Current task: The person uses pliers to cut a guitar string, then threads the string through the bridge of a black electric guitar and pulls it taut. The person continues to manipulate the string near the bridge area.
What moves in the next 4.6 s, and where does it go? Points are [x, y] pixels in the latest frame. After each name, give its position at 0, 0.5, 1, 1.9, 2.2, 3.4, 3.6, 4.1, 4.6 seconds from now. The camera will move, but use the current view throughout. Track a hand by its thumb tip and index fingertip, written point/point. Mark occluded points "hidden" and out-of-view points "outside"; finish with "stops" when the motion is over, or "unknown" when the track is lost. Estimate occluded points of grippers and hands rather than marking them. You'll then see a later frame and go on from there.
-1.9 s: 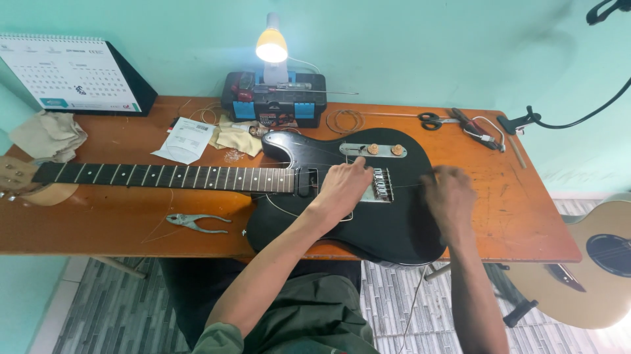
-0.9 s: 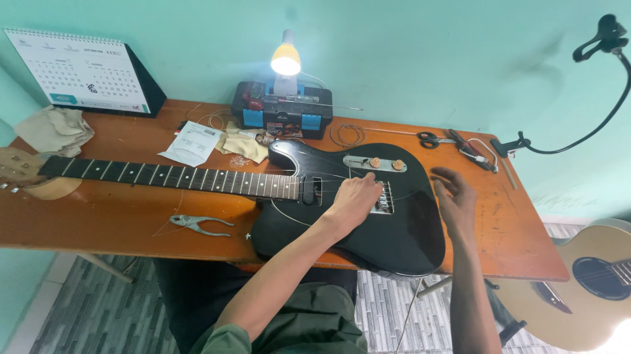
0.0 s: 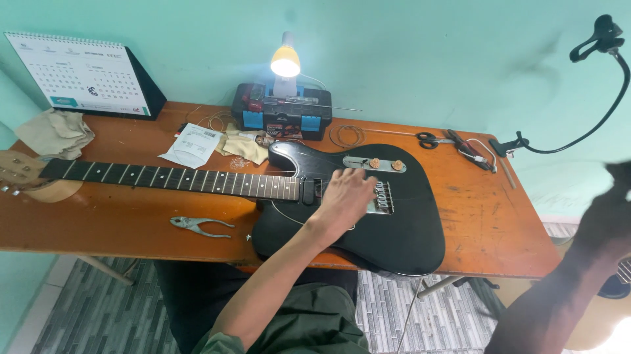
thin metal guitar string: [473, 187] [416, 168] [391, 195] [397, 202] [391, 201] [406, 193] [404, 195] [466, 184] [271, 265]
left hand: [372, 196]/[371, 188] [348, 201]/[358, 201] [365, 193]/[368, 199] [366, 196]/[369, 197] [372, 233]/[388, 224] [371, 181]/[378, 188] [363, 186]/[367, 198] [392, 189]/[391, 188] [373, 200]/[369, 153]
right hand: [622, 164]/[610, 177] [484, 154]/[462, 139] [398, 199]/[400, 191] [417, 209]/[421, 195] [396, 200]/[396, 196] [420, 191]/[422, 191] [418, 195]/[419, 194] [558, 197]/[549, 177] [267, 304]/[283, 302]

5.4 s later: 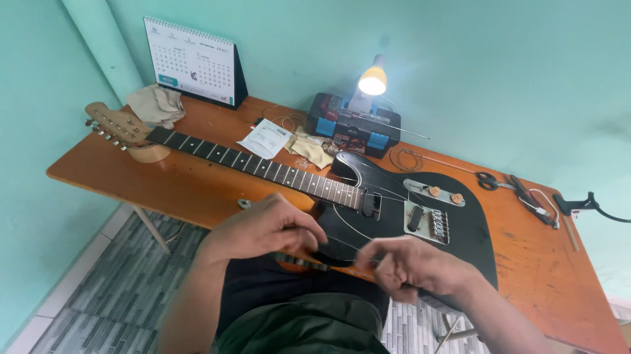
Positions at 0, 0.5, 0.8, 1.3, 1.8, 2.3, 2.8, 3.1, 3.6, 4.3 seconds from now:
thin metal guitar string: [343, 244] [353, 166] [365, 239] [371, 225] [370, 231] [382, 251] [395, 231] [398, 222] [399, 236] [411, 239]
left hand: [302, 238]/[326, 243] [239, 141]/[260, 140] [366, 211]/[373, 228] [367, 189]/[379, 223] [380, 194]/[379, 210] [374, 231]/[354, 242] [369, 205]/[375, 221] [368, 230]/[372, 222] [382, 222]/[387, 210] [400, 228]/[406, 248]
right hand: [412, 268]/[358, 275] [454, 193]/[449, 187] [391, 233]/[373, 243] [400, 203]/[385, 202] [399, 218]/[382, 216] [403, 238]/[393, 225] [434, 193]/[403, 194] [427, 200]/[408, 198] [412, 209]/[397, 243] [430, 213]/[418, 213]

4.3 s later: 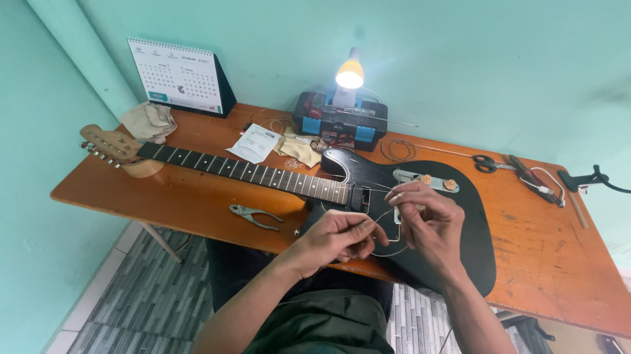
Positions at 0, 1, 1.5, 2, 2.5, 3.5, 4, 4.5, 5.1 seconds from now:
thin metal guitar string: [386, 231] [373, 225] [347, 184] [312, 164] [347, 163] [357, 183] [357, 193] [364, 209] [366, 219]
left hand: [375, 221]/[384, 240] [361, 209]/[378, 229] [321, 155]/[342, 161] [279, 136]/[302, 144] [311, 147]/[333, 163] [351, 178]/[368, 193] [324, 161]/[328, 178] [358, 185]/[373, 202] [361, 190]/[369, 219]
right hand: [403, 204]/[390, 204] [385, 208]/[379, 174] [336, 263]/[335, 203] [381, 226]/[382, 196] [338, 271]/[321, 226] [371, 213]/[371, 202] [350, 291]/[334, 281] [397, 213]/[378, 202] [391, 211]/[394, 187]

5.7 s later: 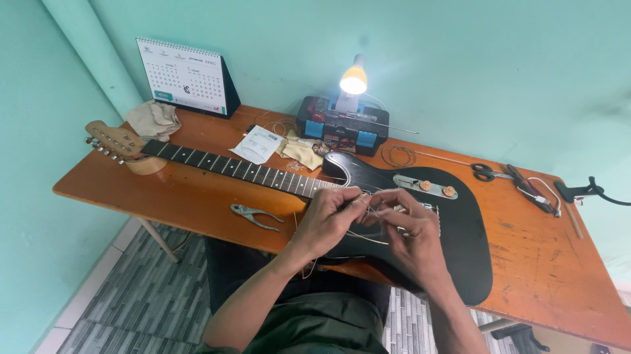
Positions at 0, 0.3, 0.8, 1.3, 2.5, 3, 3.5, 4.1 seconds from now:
thin metal guitar string: [365, 221] [370, 217] [371, 218] [365, 218] [332, 181] [345, 184] [363, 197] [379, 213]
left hand: [367, 196]/[356, 225] [368, 198]/[360, 232] [375, 200]/[375, 225] [372, 200]/[369, 223] [303, 164]/[318, 170] [308, 167]/[321, 174] [335, 185]/[348, 188] [360, 214]/[373, 225]
right hand: [379, 216]/[360, 221] [400, 205]/[388, 215] [389, 210]/[381, 183] [466, 210]/[379, 199] [349, 257]/[344, 222] [408, 226]/[405, 219] [422, 220]/[412, 222] [395, 215]/[387, 224]

